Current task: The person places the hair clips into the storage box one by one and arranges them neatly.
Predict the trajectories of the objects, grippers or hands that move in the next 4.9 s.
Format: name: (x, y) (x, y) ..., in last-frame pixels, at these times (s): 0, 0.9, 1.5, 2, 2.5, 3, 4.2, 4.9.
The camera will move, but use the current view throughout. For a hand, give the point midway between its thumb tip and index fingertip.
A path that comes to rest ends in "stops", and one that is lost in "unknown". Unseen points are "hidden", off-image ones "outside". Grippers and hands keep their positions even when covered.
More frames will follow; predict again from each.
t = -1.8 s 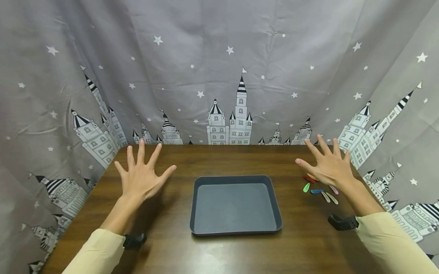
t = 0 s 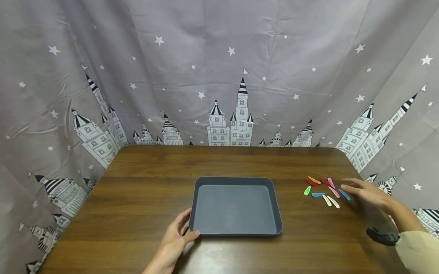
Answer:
blue snap hair clip: (344, 194) (346, 193) (342, 184) (325, 180) (296, 172) (271, 176) (217, 186) (202, 194)
right hand: (332, 182) (339, 193) (332, 184) (312, 176) (285, 169) (262, 172) (209, 182) (194, 190)

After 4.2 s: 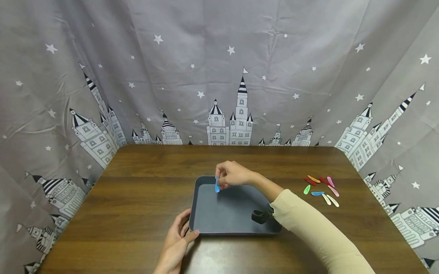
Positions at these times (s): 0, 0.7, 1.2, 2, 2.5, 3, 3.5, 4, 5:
blue snap hair clip: (217, 186) (202, 193) (199, 198) (199, 202) stops
right hand: (209, 182) (194, 189) (192, 193) (192, 195) (196, 193) (206, 190) (219, 185) (234, 180) (283, 171)

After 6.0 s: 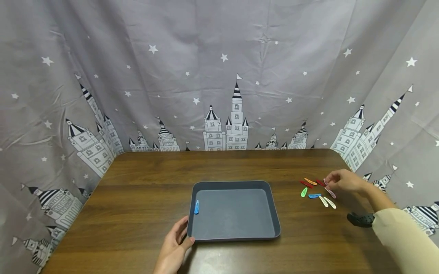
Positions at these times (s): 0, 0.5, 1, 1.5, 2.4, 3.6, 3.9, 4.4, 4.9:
light pink snap hair clip: (331, 193) (329, 191) (329, 191) (329, 189) (310, 182) (281, 182) (278, 182) (267, 182) (257, 183)
right hand: (317, 186) (321, 191) (322, 192) (321, 189) (303, 182) (273, 182) (268, 181) (260, 182) (249, 183)

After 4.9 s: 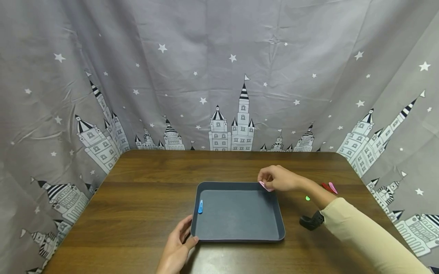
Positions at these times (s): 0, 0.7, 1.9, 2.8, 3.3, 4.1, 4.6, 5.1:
light pink snap hair clip: (263, 185) (252, 187) (231, 191) (219, 196) (215, 199) (208, 205) (207, 207) (206, 207)
right hand: (254, 184) (242, 185) (222, 188) (211, 193) (206, 196) (200, 201) stops

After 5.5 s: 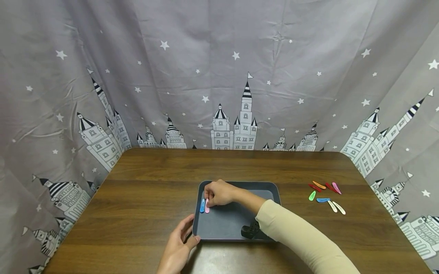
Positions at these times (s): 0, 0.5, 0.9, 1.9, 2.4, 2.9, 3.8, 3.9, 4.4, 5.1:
right hand: (199, 203) (199, 202) (200, 201) (212, 188) (223, 182) (232, 181) (249, 181) (252, 180) (262, 177) (281, 177)

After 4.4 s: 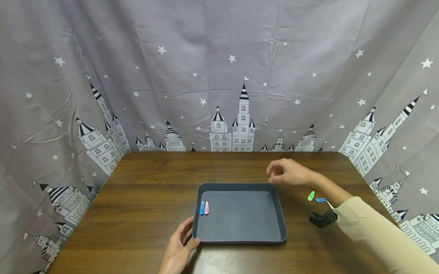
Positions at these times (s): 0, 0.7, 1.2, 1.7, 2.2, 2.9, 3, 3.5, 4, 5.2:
cream white snap hair clip: (338, 207) (338, 207) (338, 207) (338, 207) (338, 207) (337, 203) (336, 202) (338, 199) (332, 197) (295, 188)
right hand: (260, 178) (279, 177) (299, 179) (319, 189) (326, 203) (330, 203) (329, 202) (328, 200) (321, 195) (284, 186)

